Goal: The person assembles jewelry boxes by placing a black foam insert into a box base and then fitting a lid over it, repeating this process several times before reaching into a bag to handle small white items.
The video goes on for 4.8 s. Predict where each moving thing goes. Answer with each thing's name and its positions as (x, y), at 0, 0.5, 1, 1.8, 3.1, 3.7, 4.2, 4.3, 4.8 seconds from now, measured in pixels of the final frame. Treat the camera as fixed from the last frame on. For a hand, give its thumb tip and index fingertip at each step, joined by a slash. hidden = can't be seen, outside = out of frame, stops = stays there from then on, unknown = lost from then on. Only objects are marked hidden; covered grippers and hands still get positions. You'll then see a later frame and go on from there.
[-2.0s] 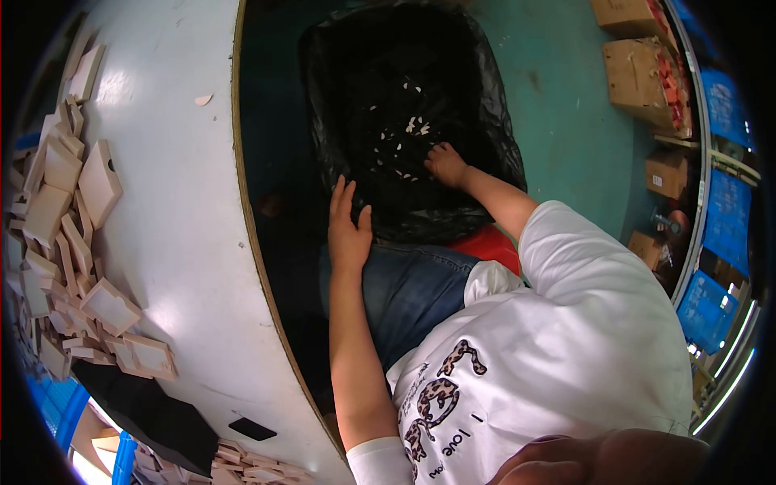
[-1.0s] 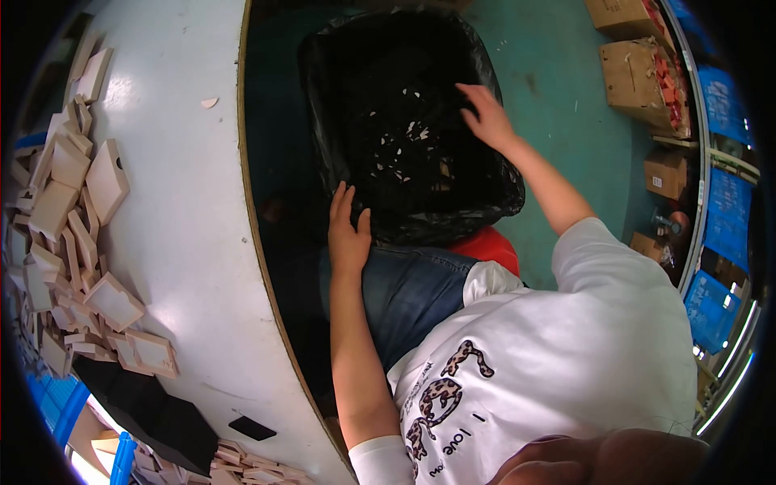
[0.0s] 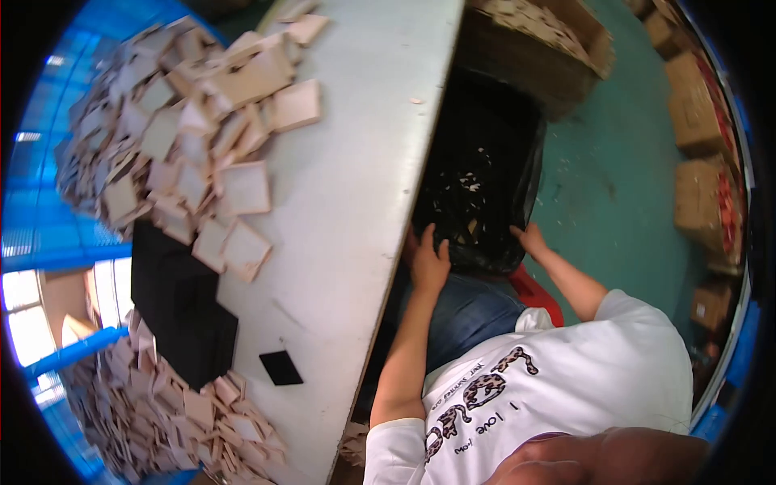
bin lined with black bag: (475, 176) (371, 466) stops
black foam insert: hidden hidden hidden hidden (197, 339) (294, 399) (327, 386) stops
pink box base: hidden hidden hidden (238, 444) (256, 427) (322, 410) (324, 401) stops
pink box lid: hidden hidden hidden hidden (257, 321) (257, 321) (257, 321) (257, 321) (314, 293)
left hand: (445, 242)/(430, 222) (406, 376)/(401, 365) (338, 445)/(328, 446) (190, 392)/(173, 383) (257, 422)/(248, 425) (346, 390)/(293, 394) (354, 386)/(308, 387) (354, 387)/(316, 385) (345, 388)/(309, 386)
right hand: (509, 225)/(512, 226) (369, 73)/(361, 60) (249, 83)/(267, 53) (227, 342)/(183, 357) (213, 337)/(206, 331) (314, 382)/(302, 401) (317, 369)/(302, 370) (285, 316)/(272, 313) (310, 272)/(313, 260)

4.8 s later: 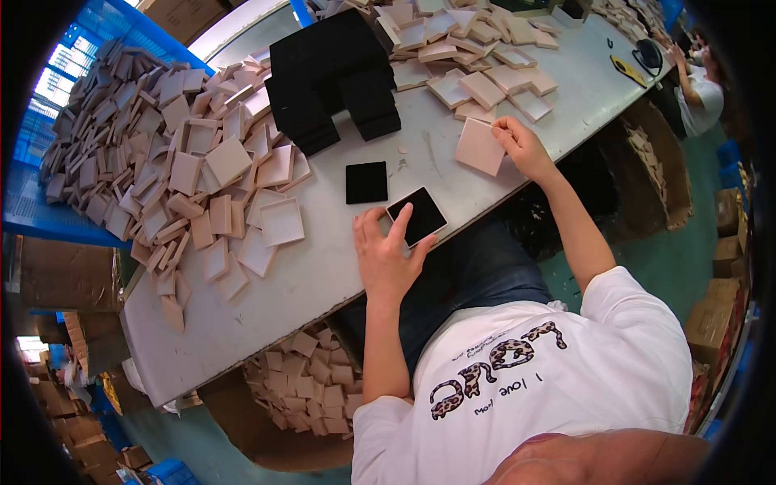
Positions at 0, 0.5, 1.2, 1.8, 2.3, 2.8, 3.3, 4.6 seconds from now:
black foam insert: (366, 182) (366, 182) (366, 182) (366, 182) (366, 182) (366, 182) (366, 182) (355, 168)
black foam insert: hidden hidden (365, 92) (381, 81) (422, 208) (427, 210) (427, 211) hidden
pink box lid: (481, 145) (409, 220) (419, 217) hidden hidden hidden hidden hidden
pink box base: (281, 222) (281, 222) (273, 222) (428, 213) (421, 213) (426, 213) (426, 214) hidden
pink box lid: (483, 90) (483, 90) (483, 90) (483, 90) (483, 90) (482, 87) (444, 142) (424, 217)
pink box base: (253, 251) (253, 251) (253, 251) (253, 251) (253, 251) (253, 251) (253, 251) (354, 215)
left hand: (428, 236)/(407, 205) (427, 235)/(362, 194) (295, 235)/(283, 243) (435, 241)/(416, 229) (440, 237)/(368, 190) (443, 233)/(420, 198) (437, 232)/(395, 186) (353, 254)/(349, 252)
right hand: (493, 131)/(491, 131) (403, 203)/(393, 193) (379, 115)/(371, 78) (414, 101)/(404, 84) (452, 222)/(437, 220) (470, 101)/(480, 73) (447, 180)/(435, 126) (377, 171)/(360, 160)

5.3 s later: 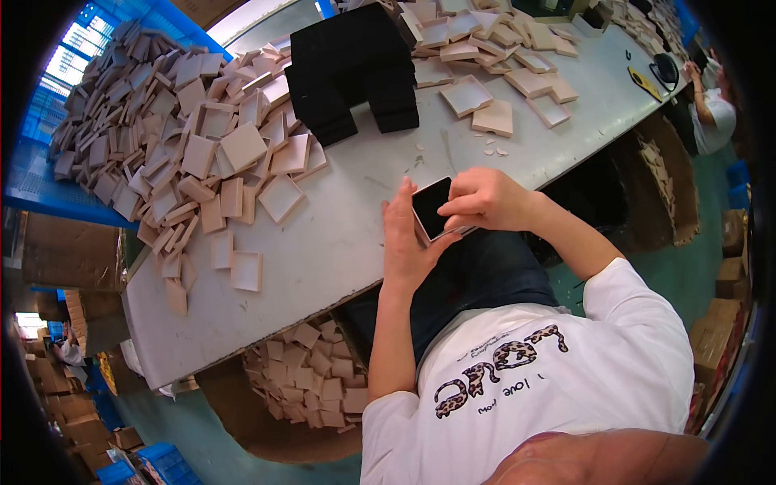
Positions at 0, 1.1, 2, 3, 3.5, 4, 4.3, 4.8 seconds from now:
black foam insert: hidden hidden hidden hidden hidden (387, 93) (386, 85) (413, 216)
pink box lid: (466, 96) (435, 212) (452, 215) hidden hidden hidden hidden hidden
pink box base: (246, 270) (246, 270) (246, 270) (246, 270) (302, 250) (377, 224) (420, 222) (413, 218)
pink box base: (221, 249) (221, 249) (221, 249) (221, 249) (264, 252) (314, 255) stops
pink box base: (280, 198) (280, 198) (280, 198) (280, 198) (280, 198) (330, 193) stops
left hand: (459, 235)/(407, 179) (457, 235)/(396, 177) (446, 236)/(443, 189) (288, 330)/(245, 322) (285, 213)/(252, 193) (398, 239)/(373, 202) (433, 245)/(419, 211) (430, 241)/(367, 196)
right hand: (456, 217)/(446, 213) (431, 211)/(418, 193) (490, 181)/(490, 139) (490, 172)/(484, 158) (490, 171)/(482, 156) (391, 106)/(384, 83) (398, 87)/(387, 74) (441, 224)/(423, 222)

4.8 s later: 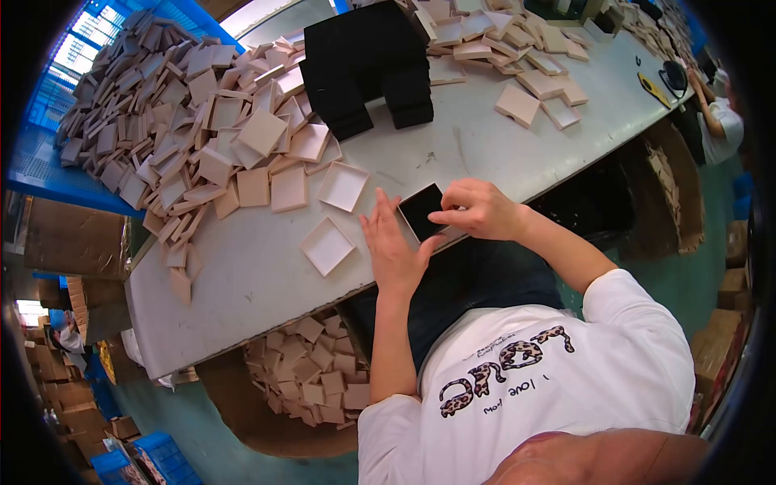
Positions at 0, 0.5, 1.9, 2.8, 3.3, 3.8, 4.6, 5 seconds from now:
black foam insert: hidden hidden (404, 85) (428, 202) (434, 205) (434, 206) (421, 221) hidden
pink box lid: (518, 104) (515, 102) (433, 213) hidden hidden hidden hidden hidden
pink box base: (326, 246) (326, 246) (372, 218) (427, 207) (433, 208) (432, 209) (423, 223) (408, 223)
pink box lid: (540, 84) (540, 84) (540, 84) (540, 84) (540, 84) (477, 159) (446, 214) (425, 218)
pink box lid: (569, 91) (569, 91) (569, 91) (569, 91) (569, 91) (497, 114) (477, 136) (477, 136)
left hand: (440, 237)/(380, 190) (442, 231)/(424, 199) (380, 247)/(376, 247) (447, 228)/(387, 182) (443, 227)/(425, 189) (441, 226)/(420, 187) (443, 235)/(392, 185) (440, 230)/(386, 185)
right hand: (451, 220)/(434, 218) (509, 111)/(519, 89) (408, 92)/(403, 68) (456, 212)/(439, 204) (535, 108)/(542, 92) (490, 138)/(480, 132) (452, 250)/(418, 190) (421, 256)/(400, 196)

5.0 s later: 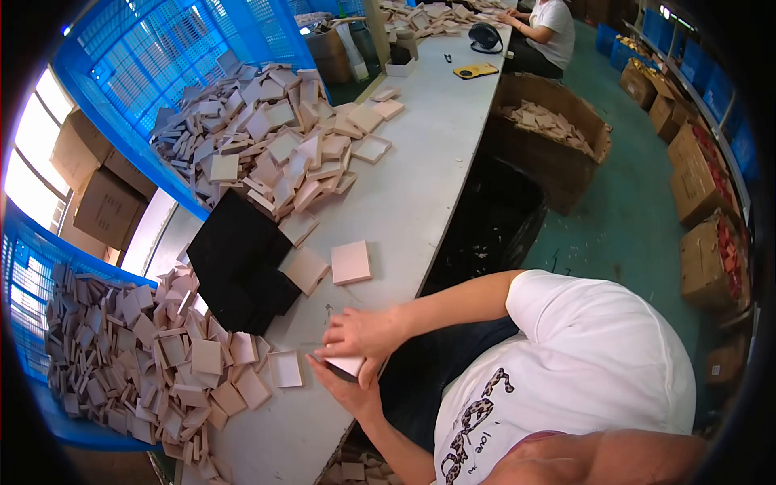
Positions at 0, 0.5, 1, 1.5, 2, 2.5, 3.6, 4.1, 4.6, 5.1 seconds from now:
black foam insert: hidden hidden (254, 284) (344, 344) (349, 346) hidden hidden hidden hidden hidden
black foam insert: hidden hidden hidden hidden hidden hidden (251, 286) (346, 345) (348, 342) (348, 357)
pink box lid: (347, 361) (351, 352) (353, 346) hidden hidden hidden hidden hidden hidden hidden
pink box base: (285, 370) (285, 370) (283, 367) (346, 349) (349, 348) (352, 357) hidden hidden hidden hidden
pink box lid: (350, 262) (350, 262) (350, 262) (350, 262) (346, 264) (351, 349) (339, 356) hidden hidden hidden
pink box base: (252, 388) (252, 388) (252, 388) (252, 388) (252, 388) (252, 388) (271, 384) (339, 347) (346, 346) (342, 360)
pink box lid: (304, 269) (304, 269) (304, 269) (304, 269) (304, 269) (304, 269) (304, 269) (304, 269) (304, 269) (336, 336)
left hand: (370, 357)/(306, 356) (380, 369)/(326, 350) (304, 384)/(299, 386) (372, 356)/(318, 353) (369, 354)/(339, 341) (371, 358)/(308, 352) (294, 383)/(256, 372) (374, 352)/(298, 348) (371, 351)/(343, 336) (368, 352)/(295, 352)
right hand: (365, 387)/(322, 355) (360, 369)/(333, 357) (278, 288)/(265, 283) (367, 334)/(356, 342) (348, 296)/(339, 272) (369, 365)/(331, 352) (270, 289)/(261, 283) (366, 327)/(350, 338) (319, 299)/(311, 288) (362, 345)/(317, 328)

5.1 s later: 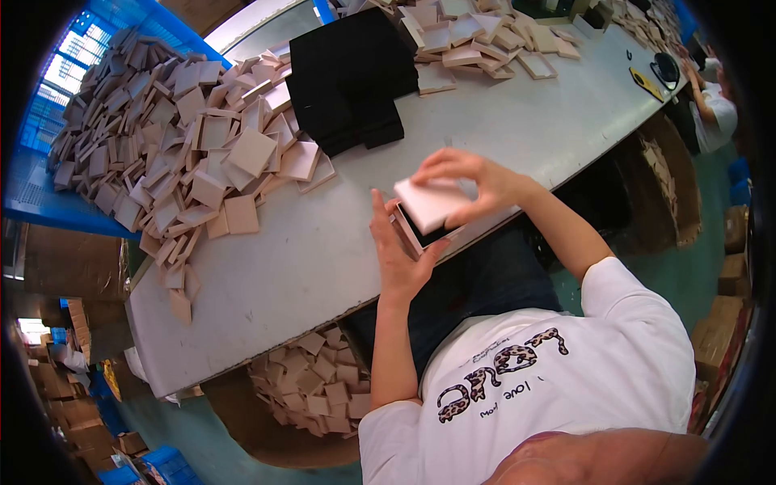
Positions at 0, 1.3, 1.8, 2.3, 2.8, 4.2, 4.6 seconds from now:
left hand: (446, 238)/(374, 192) (311, 365)/(273, 360) (254, 117)/(222, 108) (274, 176)/(261, 176) (288, 269)/(244, 266) (364, 236)/(338, 225) (345, 158)/(328, 120)
right hand: (454, 227)/(416, 181) (463, 179)/(457, 165) (463, 174)/(456, 164) (463, 174)/(455, 163) (454, 32)/(452, 10) (548, 80)/(560, 64) (391, 140)/(355, 111)

